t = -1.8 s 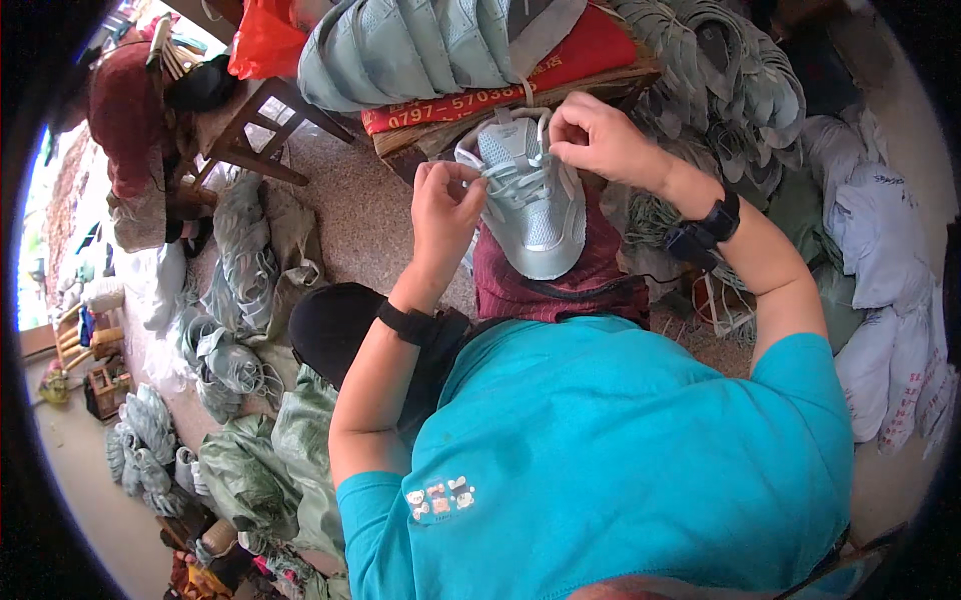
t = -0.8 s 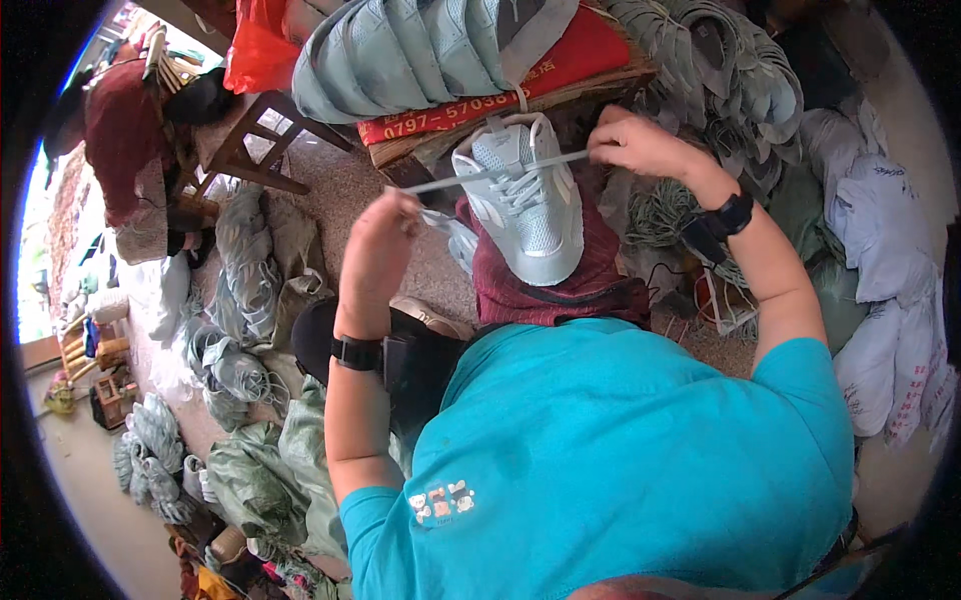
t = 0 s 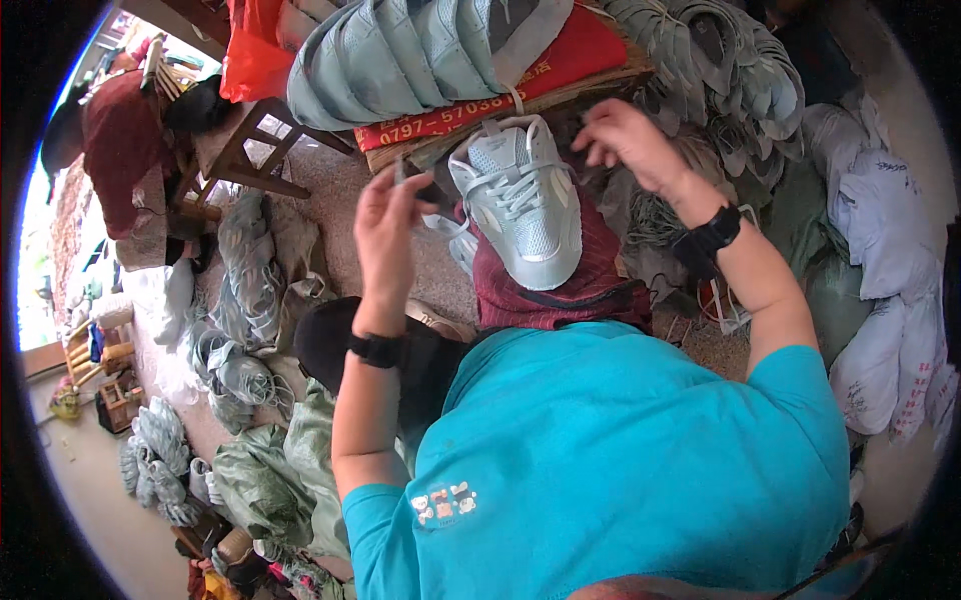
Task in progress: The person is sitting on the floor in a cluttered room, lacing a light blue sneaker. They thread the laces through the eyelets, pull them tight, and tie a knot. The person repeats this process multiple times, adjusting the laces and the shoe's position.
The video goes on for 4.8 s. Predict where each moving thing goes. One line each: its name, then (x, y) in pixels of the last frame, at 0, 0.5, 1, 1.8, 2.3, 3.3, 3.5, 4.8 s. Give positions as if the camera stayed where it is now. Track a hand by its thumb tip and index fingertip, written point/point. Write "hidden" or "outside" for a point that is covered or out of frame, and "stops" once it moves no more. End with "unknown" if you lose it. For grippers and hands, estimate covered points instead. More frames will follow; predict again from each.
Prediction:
left hand: (403, 181)/(408, 169) (470, 192)/(473, 200) (484, 186)/(468, 187) (485, 184)/(474, 184) (508, 165)/(513, 172) (404, 137)/(416, 115) (479, 129)/(495, 121) (464, 189)/(464, 192)
right hand: (591, 125)/(583, 121) (554, 154)/(555, 143) (542, 152)/(535, 141) (562, 157)/(552, 143) (510, 149)/(516, 151) (522, 86)/(503, 85) (477, 94)/(460, 84) (565, 140)/(559, 150)

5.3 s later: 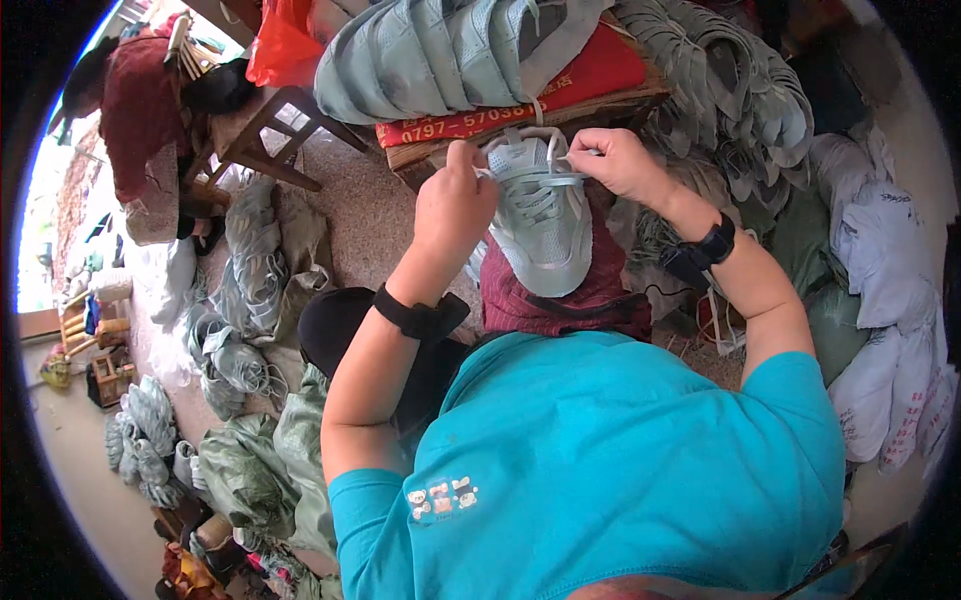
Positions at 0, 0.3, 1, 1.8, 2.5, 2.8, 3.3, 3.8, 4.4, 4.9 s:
light blue sneaker upper: (539, 217) (540, 219) (555, 240) (566, 301) stops
light blue shoelace: (533, 190) (528, 195) (561, 180) (525, 184) hidden hidden hidden hidden hidden hidden
light blue sneaker upper: hidden hidden hidden (426, 280) (462, 225) (529, 211) (555, 224) (576, 228) (568, 226) (579, 241)
left hand: (482, 173)/(475, 165) (476, 188)/(478, 173) (552, 218)/(550, 215) (422, 276)/(423, 271) (508, 295)/(538, 265) (548, 332)/(576, 336) (543, 213)/(476, 146) (566, 198)/(523, 124) (568, 191)/(502, 130) (561, 188)/(495, 123)
right hand: (571, 158)/(576, 163) (561, 162)/(570, 153) (548, 150)/(556, 156) (515, 247)/(511, 242) (428, 172)/(448, 222) (601, 161)/(556, 162) (618, 257)/(597, 254) (595, 123)/(589, 125) (621, 72)/(588, 100) (554, 100)/(546, 94)

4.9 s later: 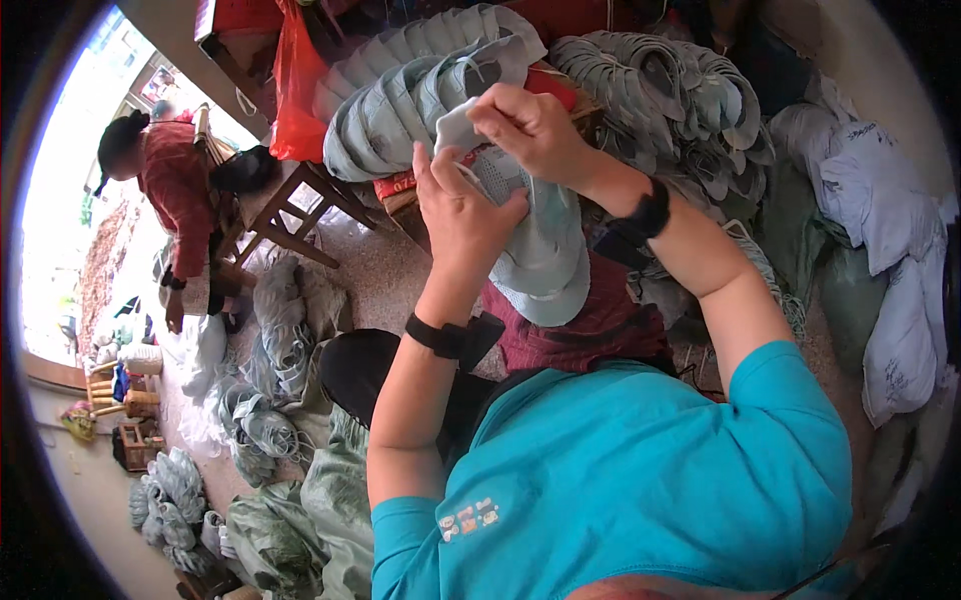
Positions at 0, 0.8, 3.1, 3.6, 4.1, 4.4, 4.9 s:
light blue sneaker upper: (533, 225) (509, 223) stops
light blue shoelace: hidden hidden (525, 171) (528, 190) (520, 213) (512, 215) (527, 213)
left hand: (514, 193)/(451, 151) (493, 219)/(444, 184) (487, 173)/(473, 166) (474, 176)/(463, 169) (496, 231)/(499, 216) (501, 223)/(499, 215) (506, 230)/(504, 218)
right hand: (477, 116)/(474, 115) (536, 179)/(519, 172) (531, 182)/(527, 183) (522, 163)/(512, 162) (530, 213)/(532, 207) stops

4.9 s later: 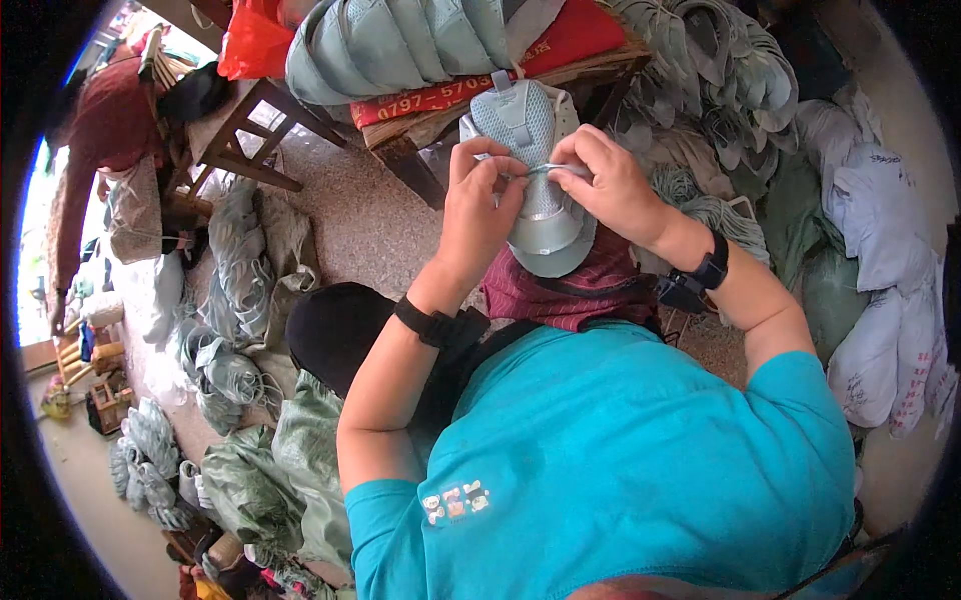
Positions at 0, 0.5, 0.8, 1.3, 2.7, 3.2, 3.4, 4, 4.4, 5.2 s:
light blue shoelace: (551, 168) (550, 165) (527, 173) (464, 201) (542, 174) (543, 174) (538, 174) (525, 171) (558, 154) (537, 155)
left hand: (520, 183)/(520, 169) (522, 187)/(518, 171) (511, 181)/(512, 167) (194, 356)/(190, 347) (506, 176)/(514, 199) (495, 190)/(493, 169) (499, 192)/(495, 175) (514, 153)/(502, 162) (542, 169)/(546, 150) (520, 145)/(528, 146)
right hand: (556, 173)/(559, 161) (541, 170)/(543, 160) (537, 172)/(536, 162) (621, 194)/(623, 190) (581, 163)/(576, 171) (572, 160)/(573, 160) (570, 169)/(573, 172) (554, 167)/(564, 160) (570, 163)/(548, 137) (543, 145)/(559, 148)

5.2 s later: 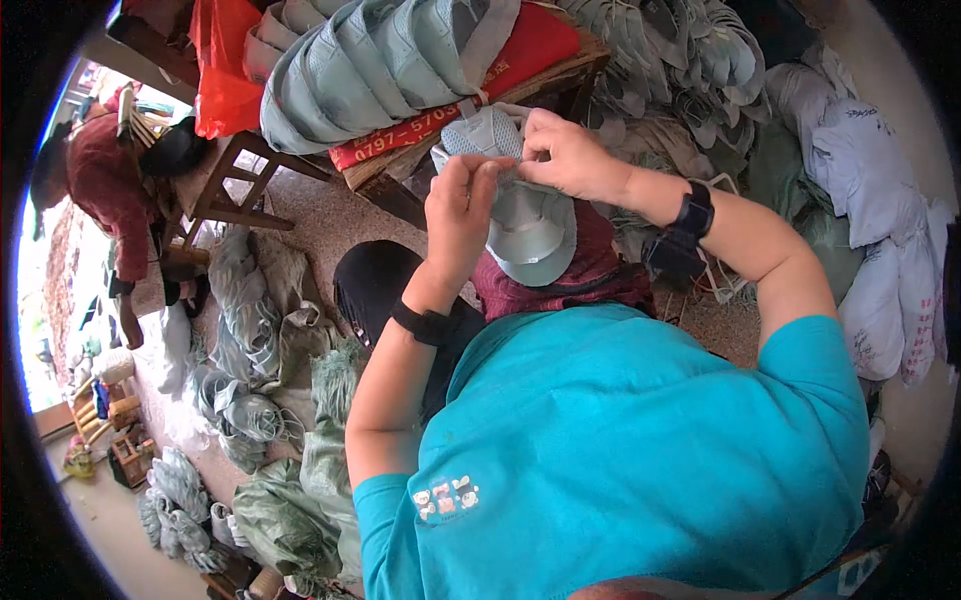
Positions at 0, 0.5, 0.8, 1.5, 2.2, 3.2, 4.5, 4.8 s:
light blue sneaker upper: (522, 202) (518, 211) (518, 211) (518, 211) (504, 206) (516, 194) stops
light blue shoelace: (512, 175) (492, 173) (493, 182) (506, 147) (490, 182) (451, 95) (514, 175) (499, 180)
left hand: (494, 170)/(502, 169) (475, 158)/(481, 154) (441, 160)/(452, 142) (528, 257)/(531, 301) (432, 118)/(466, 155) (525, 90)/(541, 138) (222, 299)/(224, 304) (279, 241)/(290, 231)
right hand: (516, 165)/(532, 165) (501, 160)/(495, 156) (489, 149)/(487, 147) outside (532, 180)/(528, 168) (493, 240)/(495, 233) (770, 126)/(767, 119) (685, 146)/(676, 143)

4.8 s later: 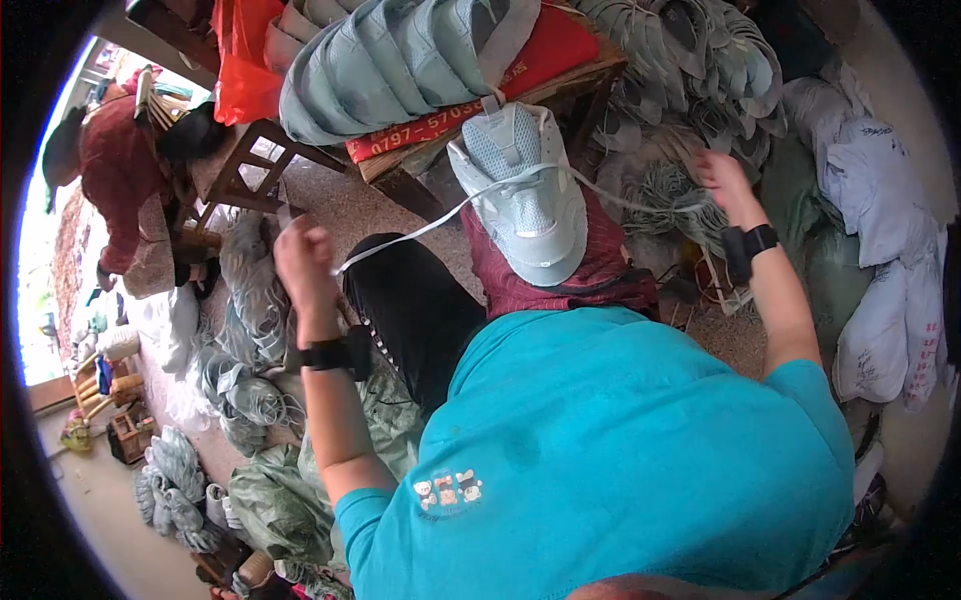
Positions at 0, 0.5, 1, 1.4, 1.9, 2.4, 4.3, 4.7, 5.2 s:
light blue shoelace: (518, 177) (525, 177) (524, 184) (518, 186) (523, 181) (523, 177) (531, 89) (480, 168) (508, 168)
left hand: (296, 221)/(308, 212) (481, 184)/(490, 192) (489, 188)/(500, 207) (486, 192)/(482, 163) (492, 188)/(479, 182) (489, 159)/(490, 173) (411, 105)/(450, 104) (280, 177)/(299, 169) (210, 255)/(218, 248)
right hand: (708, 157)/(699, 153) (558, 163)/(561, 163) (563, 168)/(546, 139) (561, 160)/(534, 139) (569, 178)/(561, 154) (533, 154)/(550, 151) unknown

